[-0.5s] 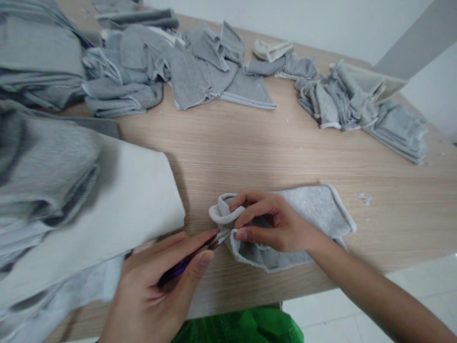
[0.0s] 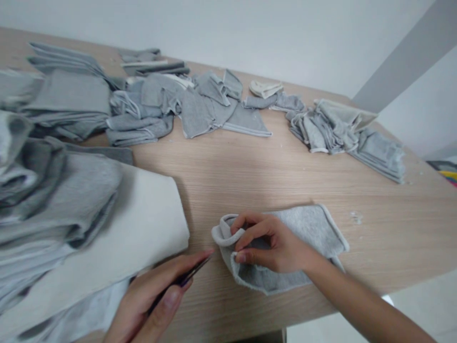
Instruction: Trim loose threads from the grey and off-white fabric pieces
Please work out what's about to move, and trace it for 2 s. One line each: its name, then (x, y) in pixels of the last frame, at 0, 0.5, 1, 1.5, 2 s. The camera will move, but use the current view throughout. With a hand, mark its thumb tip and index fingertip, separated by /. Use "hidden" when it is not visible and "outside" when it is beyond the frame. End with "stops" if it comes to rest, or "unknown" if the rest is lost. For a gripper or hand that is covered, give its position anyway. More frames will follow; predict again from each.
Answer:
purple-handled thread snips: (186, 276) (171, 277) (170, 271) (165, 280) (161, 290)
grey fabric square with off-white backing: (283, 248) (286, 251) (285, 262) (284, 259) (278, 265)
right hand: (233, 263)/(233, 262) (231, 276)/(227, 266) (235, 270)/(227, 230) (235, 287)/(230, 260) (269, 216)/(257, 209)

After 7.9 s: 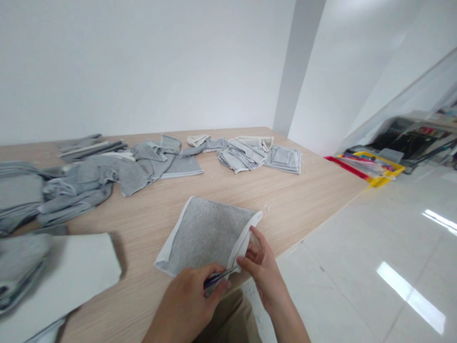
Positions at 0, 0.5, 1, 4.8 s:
purple-handled thread snips: (216, 278) (203, 266) (208, 267) hidden
grey fabric square with off-white backing: (207, 240) (207, 238) (211, 238) (220, 231)
left hand: (224, 280)/(223, 276) (209, 263)/(209, 265) (205, 266)/(208, 260) unknown
right hand: (238, 259)/(250, 227) (244, 261)/(247, 237) (253, 261)/(246, 245) (245, 248)/(239, 253)

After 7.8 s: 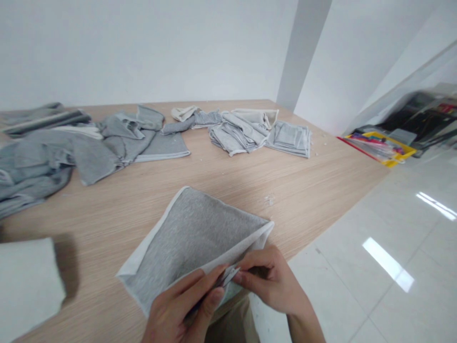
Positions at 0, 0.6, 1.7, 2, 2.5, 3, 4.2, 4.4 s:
purple-handled thread snips: (214, 289) (207, 289) (232, 211) (237, 197) (240, 196) (239, 198) (217, 198) (193, 231)
grey fabric square with off-white backing: (194, 250) (191, 248) (202, 231) (209, 224) (210, 223) (208, 225) (218, 233) (212, 234)
right hand: (232, 277)/(230, 286) (229, 278)/(227, 290) (248, 205)/(239, 210) (254, 202)/(246, 205) (255, 203)/(246, 207) (253, 204)/(244, 209) (240, 215)/(233, 215) (230, 248)/(222, 247)

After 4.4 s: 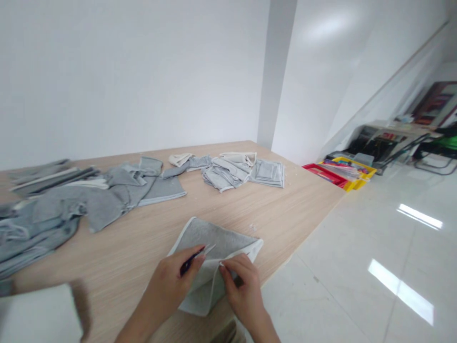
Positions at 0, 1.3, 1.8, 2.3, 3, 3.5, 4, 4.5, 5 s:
purple-handled thread snips: (194, 259) hidden hidden outside outside outside outside outside outside
grey fabric square with off-white backing: (209, 258) (153, 317) (155, 316) (146, 325) (148, 321) (157, 325) (159, 332) (161, 341) outside
right hand: (223, 268)/(217, 267) outside outside (175, 334)/(171, 309) outside outside outside outside outside

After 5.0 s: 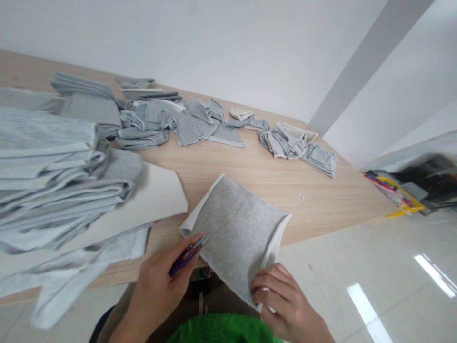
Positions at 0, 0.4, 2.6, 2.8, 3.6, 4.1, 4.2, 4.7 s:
purple-handled thread snips: (189, 254) (215, 296) hidden (238, 295) (249, 293) (242, 296) (239, 297) (241, 302)
grey fabric square with off-white backing: (236, 234) (237, 232) (243, 227) (243, 225) (243, 229) stops
left hand: (199, 256)/(202, 237) (226, 303)/(228, 272) unknown
right hand: (261, 301)/(252, 308) (255, 297)/(266, 301) (261, 287)/(261, 286) (263, 285)/(261, 284) (264, 288)/(262, 288) (260, 293)/(260, 293) stops

